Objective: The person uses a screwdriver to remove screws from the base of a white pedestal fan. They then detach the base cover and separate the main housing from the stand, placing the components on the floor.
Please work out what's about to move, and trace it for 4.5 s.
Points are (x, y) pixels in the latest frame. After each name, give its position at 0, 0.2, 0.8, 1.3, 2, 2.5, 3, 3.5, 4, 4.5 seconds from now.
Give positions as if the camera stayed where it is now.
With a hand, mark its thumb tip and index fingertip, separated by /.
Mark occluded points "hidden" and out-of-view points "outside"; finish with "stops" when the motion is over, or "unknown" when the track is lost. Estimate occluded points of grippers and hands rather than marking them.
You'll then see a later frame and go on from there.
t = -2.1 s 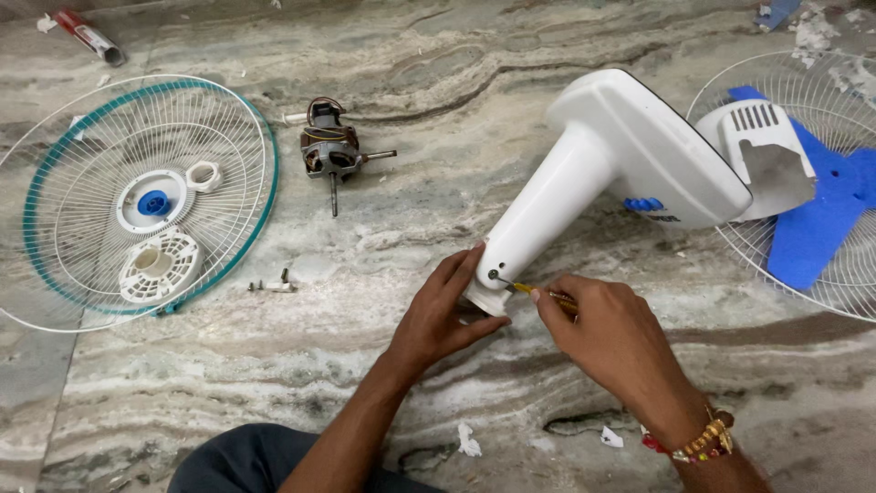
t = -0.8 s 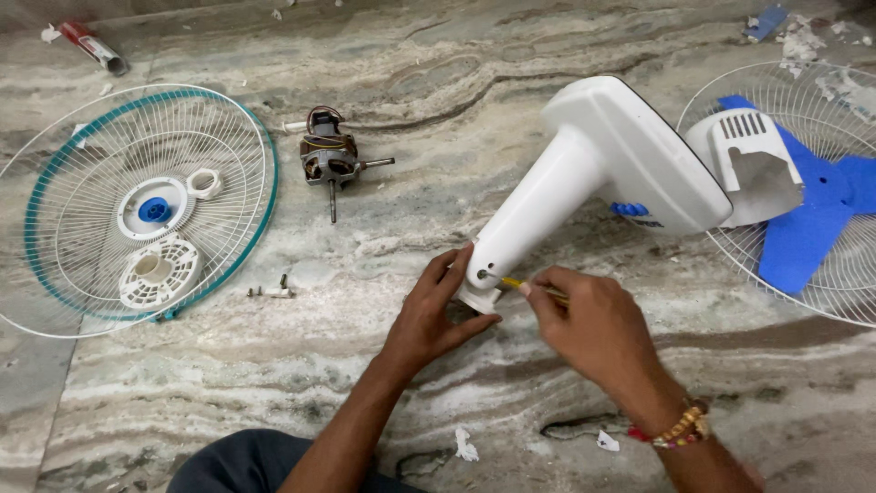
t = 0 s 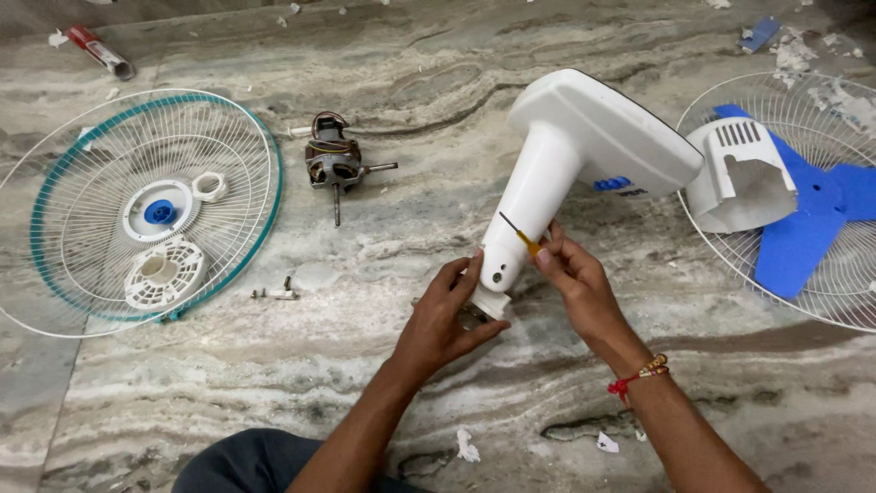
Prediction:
white fan stand with base: (568, 162) (563, 164) (566, 160) (563, 167) (555, 162) (558, 161) (549, 162) stops
yellow-handled screwdriver: (527, 241) (529, 248) (537, 287) (529, 290) (523, 291) (521, 291) (516, 289) (512, 295) (511, 298) (497, 301)
left hand: (504, 329)/(481, 250) (504, 329)/(476, 252) (500, 325)/(471, 241) (500, 328)/(465, 240) (506, 331)/(478, 241) (500, 330)/(464, 236) stops
right hand: (542, 254)/(532, 266) (545, 260)/(539, 266) (537, 288)/(540, 283) (539, 296)/(542, 295) (527, 302)/(531, 297) (526, 302)/(527, 296) (521, 298)/(523, 291) (513, 304)/(524, 307) (512, 309)/(520, 308) (517, 329)/(494, 299)

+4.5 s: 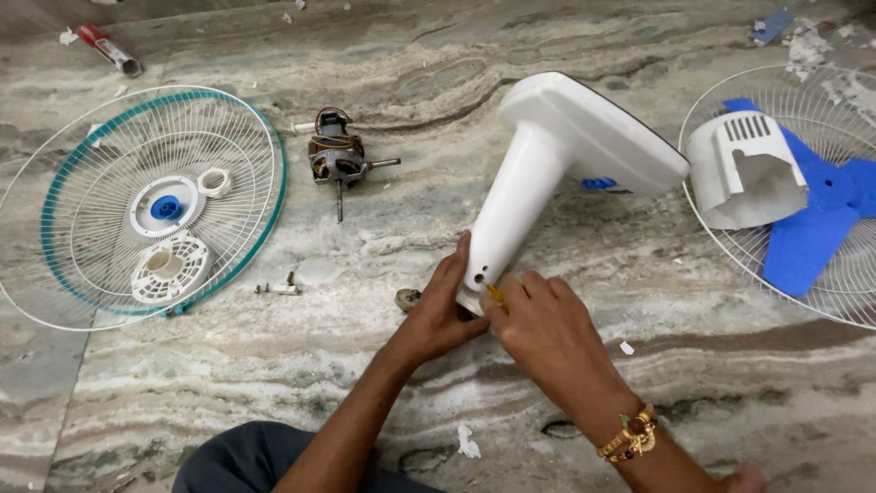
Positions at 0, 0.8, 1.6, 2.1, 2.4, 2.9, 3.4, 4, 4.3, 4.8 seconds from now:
yellow-handled screwdriver: (497, 296) (515, 284) (491, 288) (532, 269) (527, 274) (513, 290) (502, 291) (517, 276) (521, 277) (510, 288)
right hand: (517, 324)/(494, 294) (514, 289)/(517, 282) (521, 316)/(502, 283) (534, 281)/(537, 264) (524, 277)/(529, 270) (510, 294)/(513, 290) (507, 308)/(509, 298) (525, 293)/(522, 272) (525, 288)/(528, 275) (511, 292)/(516, 287)

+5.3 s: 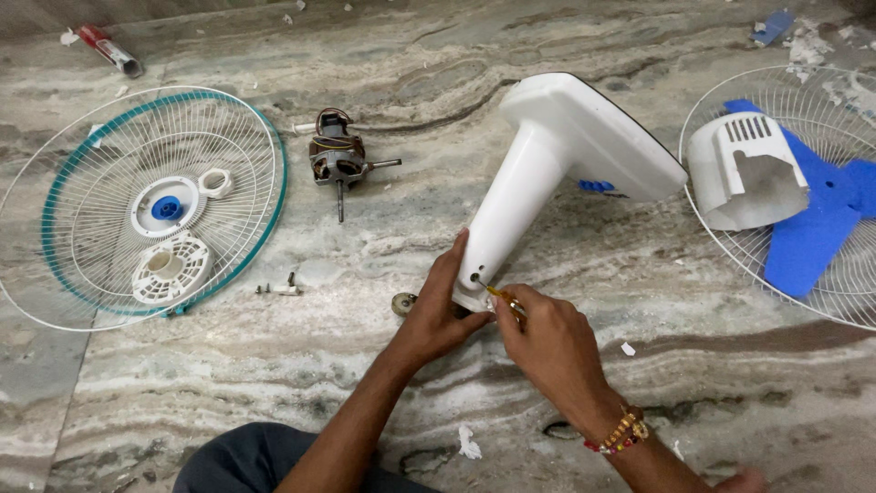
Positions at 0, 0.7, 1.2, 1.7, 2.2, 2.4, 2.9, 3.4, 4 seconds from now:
yellow-handled screwdriver: (504, 297) (487, 289) (519, 281) (507, 293) (504, 296) (493, 291) (517, 285) (511, 292) (494, 287)
right hand: (499, 304)/(506, 297) (511, 323)/(498, 289) (514, 289)/(519, 276) (504, 297)/(509, 293) (499, 300)/(500, 298) (509, 314)/(505, 290) (514, 294)/(518, 284) (508, 298)/(513, 296) (522, 310)/(507, 279)

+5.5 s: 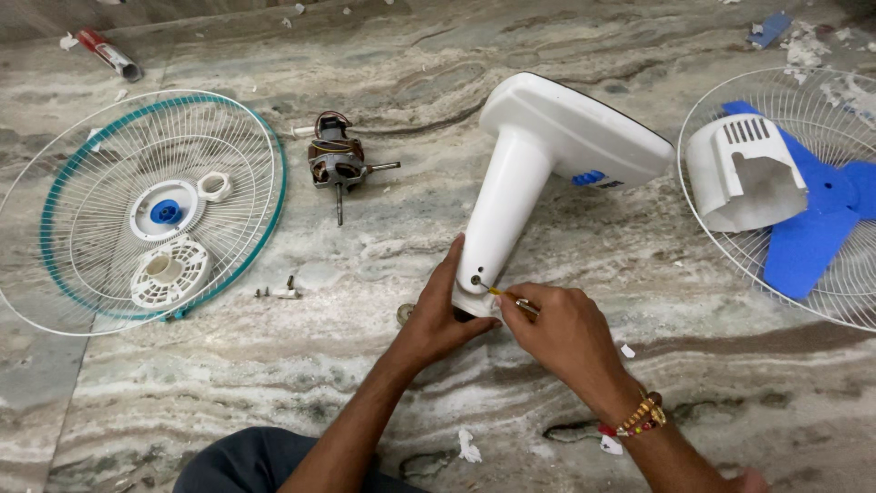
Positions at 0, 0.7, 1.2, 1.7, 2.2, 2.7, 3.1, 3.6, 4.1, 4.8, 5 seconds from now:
yellow-handled screwdriver: (506, 296) (486, 289) (504, 291) (507, 296) (485, 293) (507, 297) (503, 295) (493, 295) (502, 295) stops
right hand: (503, 302)/(511, 294) (512, 324)/(492, 290) (500, 297)/(506, 289) (503, 302)/(510, 299) (509, 320)/(493, 289) (508, 301)/(510, 292) (507, 293)/(516, 309) (498, 307)/(502, 304) (498, 305)/(502, 289) (507, 300)/(514, 299) (500, 302)/(506, 295)

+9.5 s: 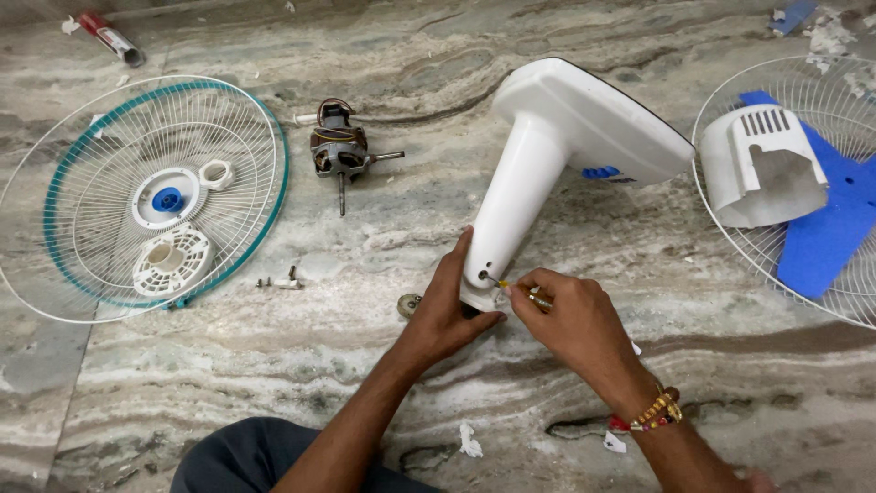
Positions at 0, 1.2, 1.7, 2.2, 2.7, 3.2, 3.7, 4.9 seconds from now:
right hand: (512, 290)/(521, 289) (515, 296)/(525, 298) (515, 293)/(524, 294) (509, 298)/(531, 301) (513, 299)/(528, 293) (513, 295)/(529, 306) (507, 293)/(527, 299) (514, 291)/(530, 295)

